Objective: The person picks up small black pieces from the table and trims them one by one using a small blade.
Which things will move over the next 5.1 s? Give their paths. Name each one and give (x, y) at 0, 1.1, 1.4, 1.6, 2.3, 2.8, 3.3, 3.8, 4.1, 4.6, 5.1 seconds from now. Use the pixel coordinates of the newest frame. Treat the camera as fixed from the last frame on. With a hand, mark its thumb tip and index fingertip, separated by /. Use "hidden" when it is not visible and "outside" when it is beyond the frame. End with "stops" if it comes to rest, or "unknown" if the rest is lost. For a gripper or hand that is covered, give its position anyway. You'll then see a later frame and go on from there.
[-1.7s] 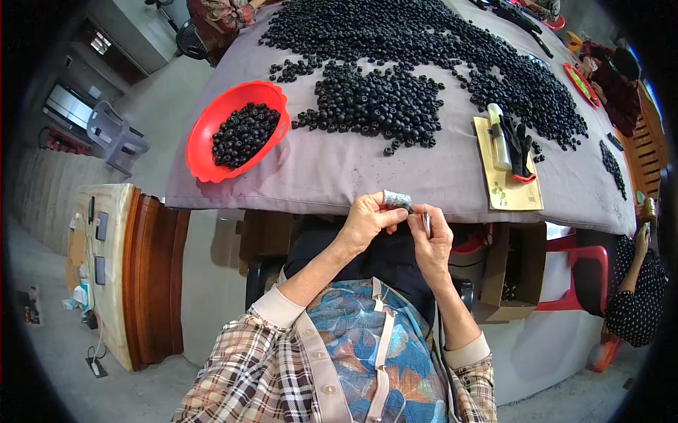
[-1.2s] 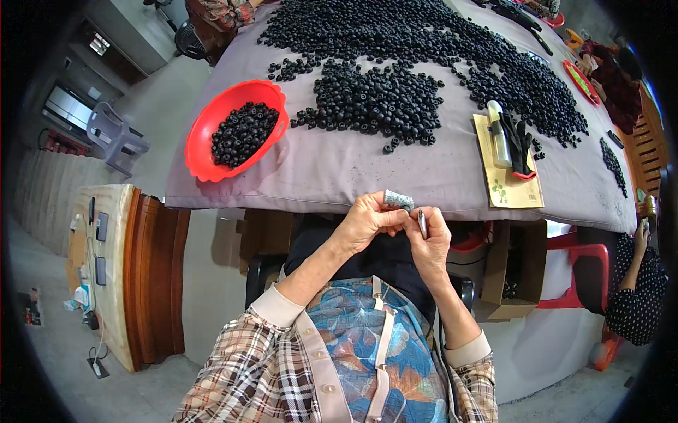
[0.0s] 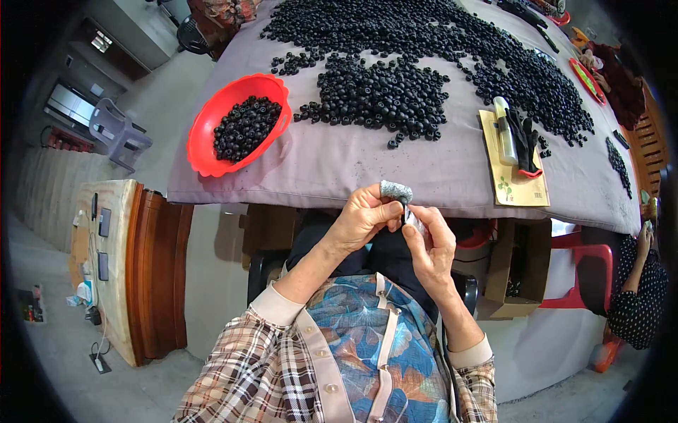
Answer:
left hand: (400, 203)/(406, 197) (400, 207)/(406, 200) (398, 209)/(404, 202) (399, 210)/(405, 202) (399, 213)/(405, 207) (403, 215)/(407, 208) (399, 205)/(406, 198) (398, 206)/(405, 198) (284, 132)/(283, 120) (388, 152)/(379, 146) (387, 150)/(382, 147)

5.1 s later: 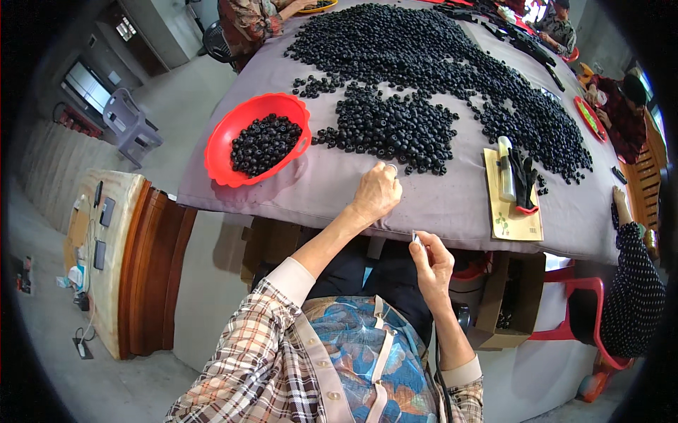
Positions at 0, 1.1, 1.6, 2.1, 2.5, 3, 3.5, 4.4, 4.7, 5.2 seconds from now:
left hand: (395, 181)/(391, 177) (416, 232)/(419, 231) (414, 229)/(420, 224) (408, 229)/(416, 223) unknown
right hand: (412, 245)/(414, 237) (418, 243)/(421, 229) (416, 245)/(423, 227) (416, 246)/(421, 231) (414, 247)/(420, 232) (413, 247)/(418, 233) (411, 248)/(413, 236) (412, 249)/(411, 241) (414, 247)/(414, 241) (425, 242)/(419, 237)

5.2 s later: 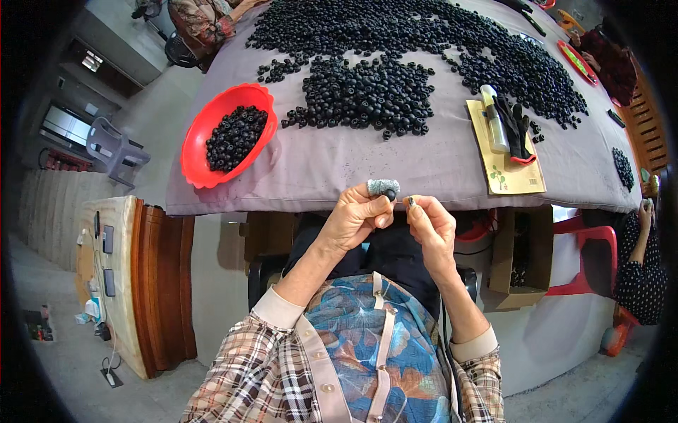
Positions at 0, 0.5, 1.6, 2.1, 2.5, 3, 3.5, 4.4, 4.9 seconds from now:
small metal blade: (412, 203) (421, 202) (420, 201) (421, 203) (424, 203) (428, 208) (429, 211) (414, 210) (406, 207)
small black piece: (390, 195) (408, 209) hidden hidden hidden hidden hidden hidden hidden
small black piece: (387, 135) (387, 135) (387, 135) (394, 156) (400, 174) (407, 199) (411, 200) (400, 194) (398, 195)
left hand: (385, 198)/(394, 193) (404, 213)/(412, 208) (243, 126)/(251, 126) (396, 138)/(385, 128) (387, 148)/(390, 144) (403, 193)/(409, 188) (409, 200)/(412, 200) (395, 194)/(402, 192) (394, 196)/(402, 190)
right hand: (413, 208)/(406, 204) (412, 207)/(412, 209) (407, 204)/(406, 207) (408, 206)/(407, 208) (410, 206)/(409, 208) (413, 206)/(416, 202) (412, 208)/(420, 203) (404, 215)/(411, 201) (404, 216)/(408, 199)

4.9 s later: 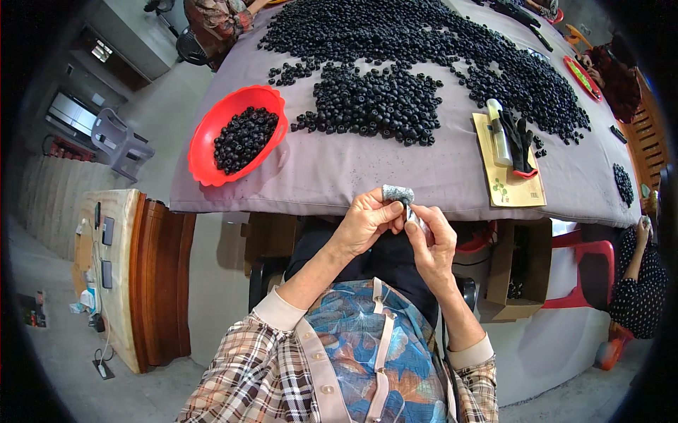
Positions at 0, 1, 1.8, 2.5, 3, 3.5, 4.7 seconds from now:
right hand: (409, 224)/(414, 208) (407, 223)/(409, 213) (406, 226)/(408, 219) stops

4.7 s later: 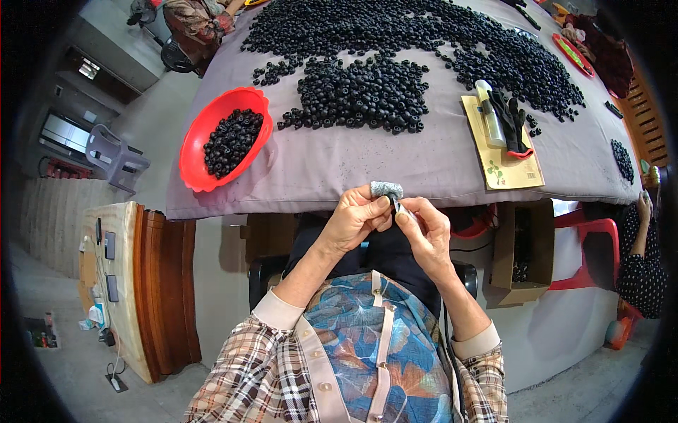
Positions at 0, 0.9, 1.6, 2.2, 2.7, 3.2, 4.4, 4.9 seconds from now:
small metal blade: (399, 207) (401, 204) (422, 198) (423, 199) (422, 197) (418, 194) (420, 225) (419, 226)
small black piece: (392, 197) (393, 199) (404, 204) (401, 204) (405, 207) hidden (401, 206) hidden
left hand: (385, 198)/(395, 196) (388, 197)/(393, 201) (398, 203)/(406, 201) (391, 198)/(398, 200) (393, 202)/(400, 202) (400, 205)/(404, 206) (392, 200)/(399, 207) (334, 171)/(335, 170)
right hand: (399, 214)/(399, 209) (398, 211)/(399, 207) (408, 200)/(414, 212) (409, 201)/(408, 209) (414, 200)/(411, 207) (410, 198)/(407, 202) (404, 215)/(406, 202) (404, 212)/(407, 212)

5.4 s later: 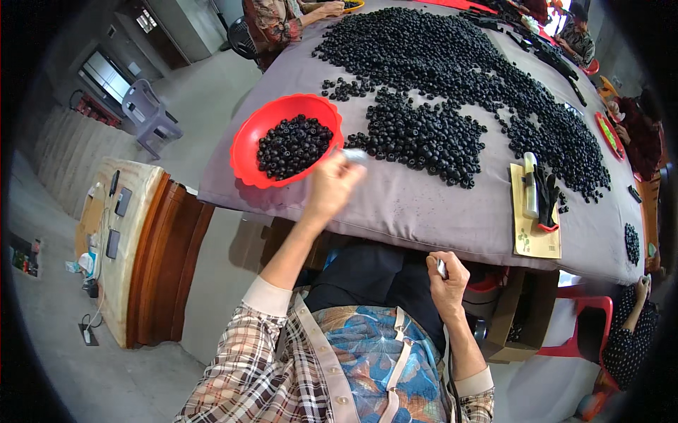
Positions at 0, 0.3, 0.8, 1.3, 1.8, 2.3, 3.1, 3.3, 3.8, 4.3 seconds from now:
small metal blade: (442, 268) (447, 267) (444, 266) (448, 263) (455, 250) (456, 255) (451, 252) (450, 250) (455, 251) (437, 253)
small black piece: hidden hidden hidden (413, 207) (437, 250) (435, 249) (432, 255) (432, 255) (434, 251) (429, 245)
left hand: (361, 168)/(359, 163) (410, 173)/(409, 161) (410, 172)/(407, 163) (414, 216)/(414, 206) (438, 255)/(443, 243) (435, 253)/(437, 242) (435, 261)/(441, 252) (433, 260)/(438, 249) (432, 257)/(437, 248) (427, 247)/(432, 241)
right hand: (430, 260)/(434, 256) (435, 255)/(439, 255) (434, 254)/(438, 254) (431, 257)/(435, 257) (442, 251)/(440, 251) (438, 256)/(435, 249) (440, 251)/(439, 258) (440, 252)/(438, 259) (443, 252)/(438, 258) (436, 262)/(437, 252)

